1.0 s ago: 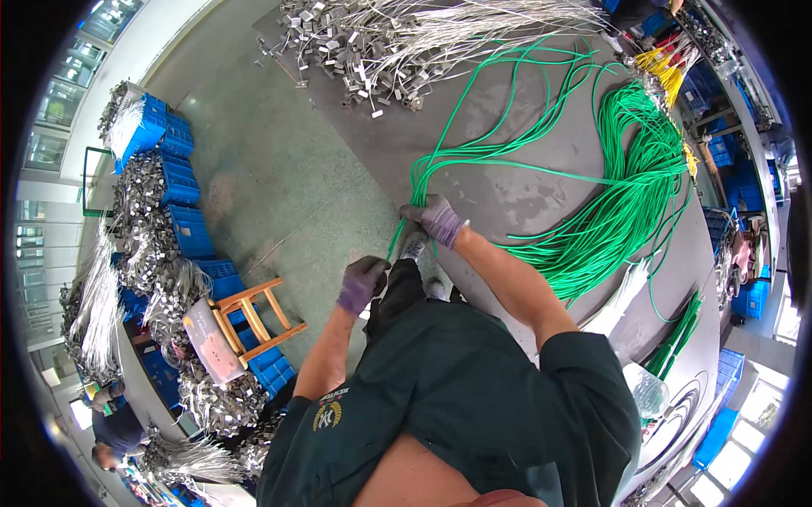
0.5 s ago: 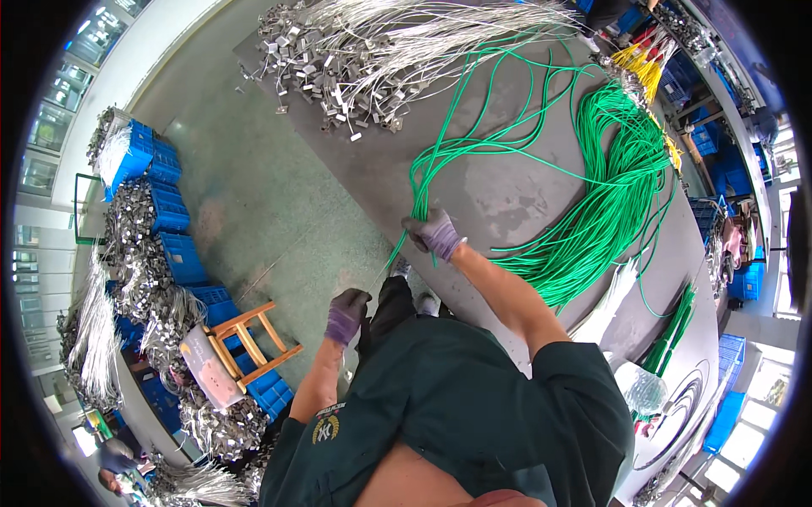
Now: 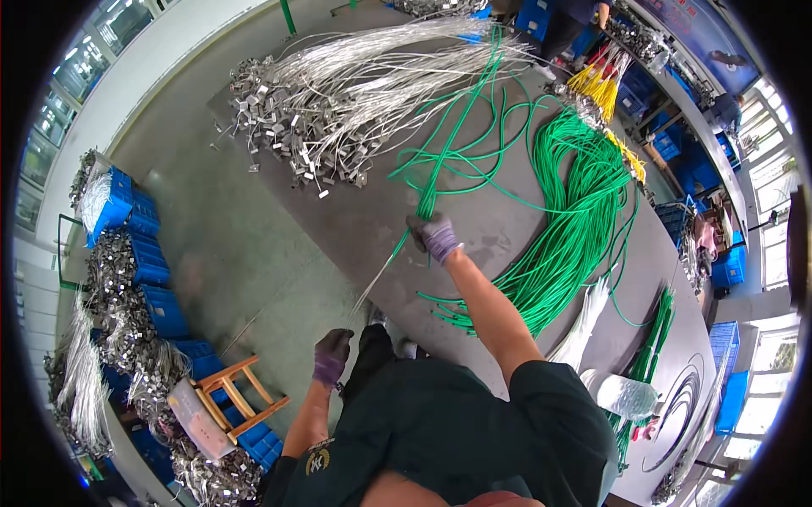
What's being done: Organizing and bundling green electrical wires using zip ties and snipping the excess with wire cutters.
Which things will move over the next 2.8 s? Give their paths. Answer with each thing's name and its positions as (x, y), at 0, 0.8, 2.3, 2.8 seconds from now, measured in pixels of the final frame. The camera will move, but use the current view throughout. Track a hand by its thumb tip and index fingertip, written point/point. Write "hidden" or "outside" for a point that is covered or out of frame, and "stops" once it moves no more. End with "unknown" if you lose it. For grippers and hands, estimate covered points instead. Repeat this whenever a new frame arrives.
small bunch of green-sleeved wires: (443, 158) (463, 176) (414, 191) (421, 170)
left hand: (347, 336)/(350, 334) (361, 318)/(363, 326) (371, 273)/(369, 261) (385, 254)/(386, 249)
right hand: (408, 219)/(413, 228) (434, 203)/(436, 210) (386, 236)/(387, 243) (402, 194)/(404, 198)

